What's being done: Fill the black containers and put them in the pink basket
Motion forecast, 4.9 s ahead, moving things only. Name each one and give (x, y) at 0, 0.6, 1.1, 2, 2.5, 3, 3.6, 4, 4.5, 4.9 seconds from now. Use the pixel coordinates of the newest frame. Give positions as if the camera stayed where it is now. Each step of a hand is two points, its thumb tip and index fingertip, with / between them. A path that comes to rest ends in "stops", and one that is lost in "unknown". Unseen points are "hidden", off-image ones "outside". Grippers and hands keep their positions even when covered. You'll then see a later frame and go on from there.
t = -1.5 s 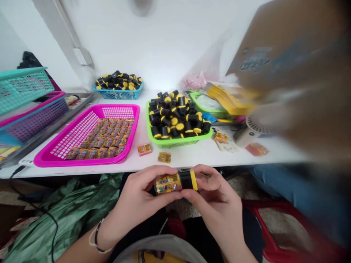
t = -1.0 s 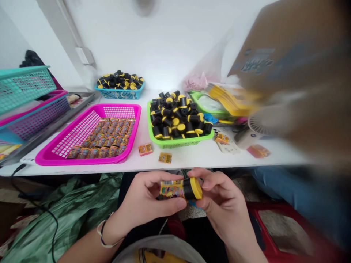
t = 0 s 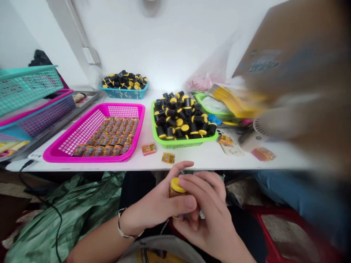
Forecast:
black container with yellow lid: (178, 191) (175, 201) (179, 208) (164, 199) (93, 139) hidden hidden hidden hidden hidden
black container with yellow lid: hidden hidden hidden hidden hidden (173, 131) (208, 156) (217, 187) (219, 185) (209, 190)
yellow printed label sleeve: (177, 199) hidden hidden (163, 202) hidden hidden hidden hidden hidden hidden
yellow printed label sleeve: hidden hidden hidden hidden hidden hidden (168, 159) (177, 187) (193, 196) (189, 196)
left hand: (197, 204)/(194, 165) (205, 231)/(204, 176) (212, 254)/(189, 163) (173, 222)/(170, 194) (102, 136)/(98, 136) (156, 166)/(161, 156) (163, 169)/(173, 164) (181, 188)/(182, 188) (187, 200)/(190, 171) (181, 196)/(186, 168)
right hand: (182, 203)/(178, 183) (174, 223)/(175, 200) unknown

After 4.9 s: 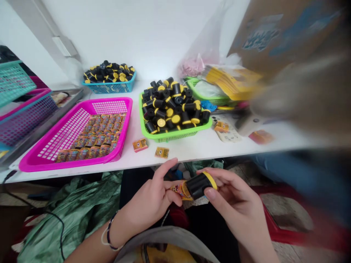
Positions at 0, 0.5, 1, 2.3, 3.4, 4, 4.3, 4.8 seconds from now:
black container with yellow lid: (201, 185) (190, 197) (190, 195) (171, 185) (169, 201) (69, 142) hidden hidden
yellow printed label sleeve: (182, 191) (173, 201) hidden (168, 189) (165, 210) hidden hidden hidden
left hand: (174, 192)/(177, 161) (186, 210)/(171, 166) (181, 208)/(190, 201) (181, 192)/(153, 150) (195, 234)/(179, 183) (82, 131)/(75, 133) (83, 128)/(80, 125) (163, 166)/(170, 156)
right hand: (204, 187)/(207, 172) (193, 209)/(198, 196) (194, 201)/(196, 185) (175, 200)/(171, 178) (176, 217)/(161, 204) (177, 185)/(167, 177) (168, 154)/(160, 149) (146, 127)/(148, 121)

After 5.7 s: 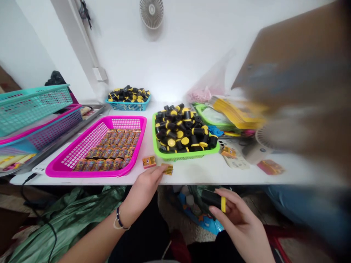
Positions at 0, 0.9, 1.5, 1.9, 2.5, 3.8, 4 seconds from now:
black container with yellow lid: (213, 200) (210, 200) (205, 201) (210, 203) (201, 203) (182, 202) (179, 200)
yellow printed label sleeve: (166, 168) (192, 210) (189, 211) (191, 216) (186, 216) (178, 210) (176, 205)
left hand: (160, 173)/(168, 166) (184, 210)/(179, 176) (183, 215)/(177, 178) (184, 212)/(181, 178) (184, 217)/(161, 169) (188, 213)/(174, 169) (189, 206)/(170, 168)
right hand: (213, 205)/(216, 191) (218, 202)/(211, 182) (213, 202)/(205, 184) (221, 201)/(209, 183) (208, 207)/(203, 190) (185, 225)/(180, 195) (177, 220)/(178, 192)

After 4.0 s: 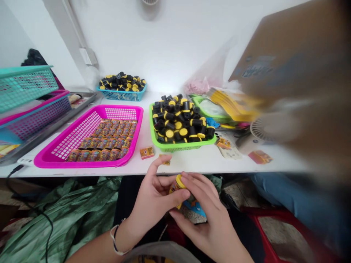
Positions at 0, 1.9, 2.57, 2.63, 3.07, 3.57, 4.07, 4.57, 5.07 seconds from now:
black container with yellow lid: (179, 187) (177, 220) (176, 204) (177, 198) (130, 125) hidden hidden hidden hidden
black container with yellow lid: hidden hidden hidden hidden hidden (177, 134) (182, 137) (226, 199) (217, 197)
yellow printed label sleeve: (177, 192) (175, 229) (173, 211) (174, 204) hidden hidden hidden hidden hidden
yellow printed label sleeve: hidden hidden hidden hidden hidden hidden hidden (161, 162) (179, 189)
left hand: (191, 192)/(169, 158) (203, 250)/(197, 173) (204, 237)/(194, 179) (196, 221)/(187, 180) (138, 125)/(135, 125) (140, 125)/(142, 124) (159, 174)/(169, 168) (161, 168)/(165, 172) (182, 189)/(181, 178)
right hand: (178, 206)/(179, 180) (180, 237)/(172, 227) (181, 214)/(176, 208) (182, 208)/(177, 201) (189, 200)/(184, 187) (172, 136)/(171, 131) (178, 140)/(176, 129) (225, 201)/(229, 189) (215, 201)/(223, 188)

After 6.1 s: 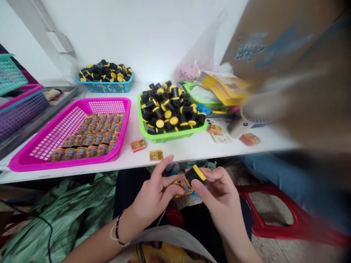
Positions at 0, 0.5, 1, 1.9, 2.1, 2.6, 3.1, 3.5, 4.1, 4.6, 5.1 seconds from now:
black container with yellow lid: (195, 178) (187, 184) (179, 186) (178, 183) (161, 173) (112, 125) hidden hidden hidden hidden hidden
black container with yellow lid: hidden hidden hidden hidden hidden hidden (189, 113) (185, 112) (201, 152) (216, 167) (197, 169)
yellow printed label sleeve: (183, 187) (176, 190) (173, 190) (175, 186) (158, 176) hidden hidden hidden hidden hidden hidden
yellow printed label sleeve: hidden hidden hidden hidden hidden hidden hidden hidden (158, 158) (182, 175) (180, 180)
left hand: (179, 185)/(172, 157) (184, 199)/(162, 150) (183, 197)/(145, 146) (186, 202)/(178, 174) (165, 179)/(166, 169) (116, 126)/(115, 125) (156, 160)/(163, 151) (152, 165)/(162, 162) (161, 159)/(163, 155) (178, 171)/(181, 168) (176, 174)/(181, 168)
right hand: (194, 180)/(203, 181) (189, 191)/(197, 193) (180, 203)/(183, 183) (180, 196)/(179, 183) (180, 197)/(178, 183) (183, 177)/(177, 173) (185, 111)/(188, 105) (179, 111)/(180, 104) (205, 154)/(204, 140) (217, 169)/(222, 161) (203, 168)/(205, 167)

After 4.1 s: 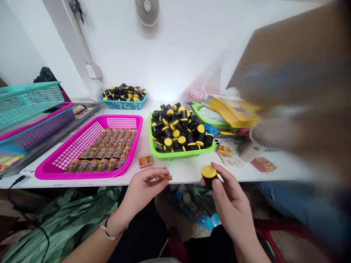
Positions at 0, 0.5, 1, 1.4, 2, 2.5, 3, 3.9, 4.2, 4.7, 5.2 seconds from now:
black container with yellow lid: (209, 177) (225, 195) (205, 196) (199, 200) (186, 202) (186, 206) (188, 216) (187, 203) (179, 210) (180, 228) (179, 226)
yellow printed label sleeve: (165, 178) (189, 200) (186, 206) (183, 207) (176, 205) (177, 210) (178, 220) (186, 214) (178, 220) hidden hidden
left hand: (167, 179)/(170, 175) (184, 195)/(188, 192) (183, 198)/(188, 192) (183, 200)/(184, 193) (182, 214)/(184, 196) (182, 220)/(182, 198) (183, 235)/(180, 206) (193, 215)/(182, 178) (201, 225)/(190, 180) (204, 262)/(189, 176) (203, 250)/(173, 177)
right hand: (213, 179)/(212, 165) (226, 199)/(232, 190) (211, 196)/(214, 195) (205, 198)/(210, 201) (190, 210)/(198, 216) (190, 216)/(191, 191) (189, 233)/(194, 207) (188, 221)/(186, 191) (184, 233)/(180, 203) (181, 243)/(176, 235) (191, 239)/(170, 238)

